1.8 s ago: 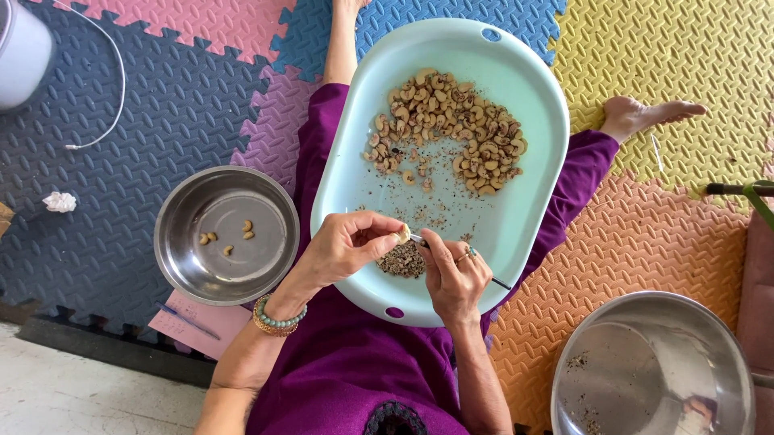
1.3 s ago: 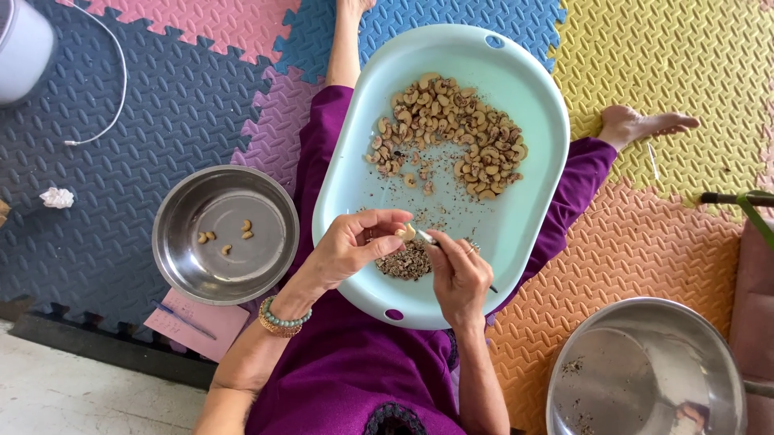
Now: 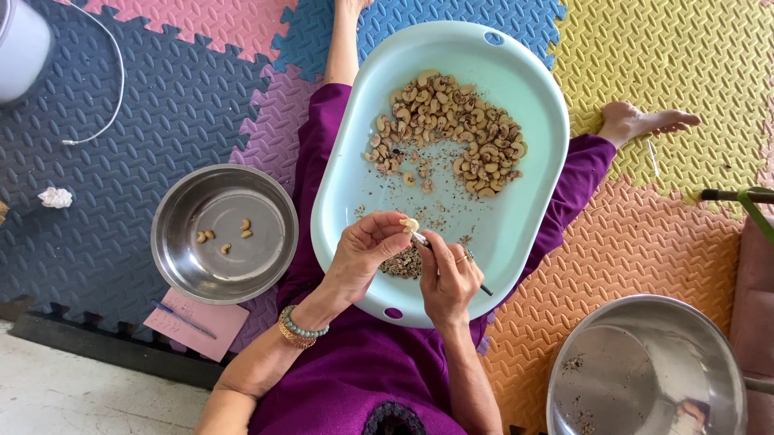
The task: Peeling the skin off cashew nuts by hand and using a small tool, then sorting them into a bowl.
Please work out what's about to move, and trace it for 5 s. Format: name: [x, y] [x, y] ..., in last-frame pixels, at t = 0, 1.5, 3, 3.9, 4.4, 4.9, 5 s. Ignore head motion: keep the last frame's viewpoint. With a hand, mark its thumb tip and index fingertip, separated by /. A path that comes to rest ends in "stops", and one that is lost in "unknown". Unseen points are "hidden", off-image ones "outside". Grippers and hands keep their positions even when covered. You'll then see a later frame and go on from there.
cashew nut: [410, 225] [201, 251] stops
cashew nut: hidden hidden [467, 224] [455, 226] [453, 234] [447, 237] [446, 238]
small black-handled peeling knife: [451, 263] [559, 288] [494, 266] [491, 269] [490, 273] [487, 278] [486, 280]
left hand: [408, 237]/[405, 217] [309, 176]/[313, 165] [452, 231]/[468, 216] [451, 243]/[464, 218] [443, 251]/[460, 226] [440, 255]/[454, 230] [438, 259]/[454, 232]
right hand: [424, 243]/[425, 232] [586, 279]/[582, 259] [473, 250]/[465, 237] [466, 255]/[456, 244] [462, 258]/[453, 248] [463, 261]/[456, 246] [455, 260]/[457, 245]

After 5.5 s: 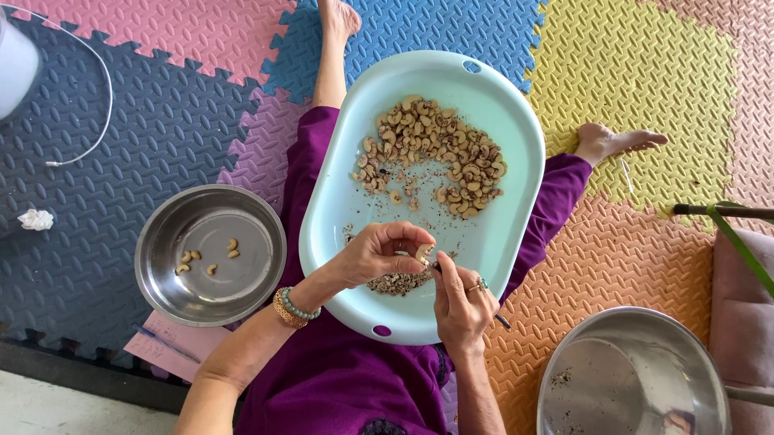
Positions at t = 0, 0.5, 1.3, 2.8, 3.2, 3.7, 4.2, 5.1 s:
left hand: [417, 271]/[431, 244] [415, 268]/[427, 243] [415, 277]/[433, 255] [420, 276]/[427, 245] [422, 275]/[424, 244] [414, 274]/[420, 248] stops
right hand: [437, 266]/[442, 254] [435, 273]/[430, 259] [435, 282]/[428, 272] [430, 275]/[427, 261] [433, 270]/[432, 256] [454, 268]/[455, 253] [428, 275]/[424, 260] [448, 262]/[451, 248]

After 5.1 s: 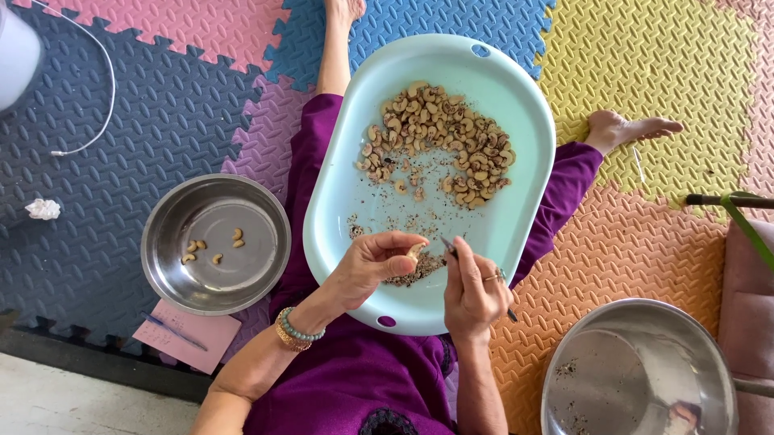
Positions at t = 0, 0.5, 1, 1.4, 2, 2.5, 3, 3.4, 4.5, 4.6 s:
small black-handled peeling knife: [478, 279] [457, 285] [468, 284] [475, 279] [455, 283] [455, 280] [463, 281] [457, 283] stops
left hand: [413, 264]/[422, 241] [411, 266]/[421, 239] [409, 264]/[417, 241] [409, 268]/[416, 244] [416, 271]/[418, 240] [416, 268]/[413, 236] [412, 267]/[416, 242] [414, 266]/[417, 239] [398, 252]/[411, 239] [399, 253]/[412, 239]
right hand: [454, 254]/[457, 240] [430, 270]/[425, 256] [435, 261]/[433, 250] [448, 251]/[449, 237] [429, 266]/[427, 250] [429, 261]/[427, 247] [441, 264]/[438, 251] [430, 265]/[427, 250] [425, 264]/[421, 250] [426, 265]/[421, 251]

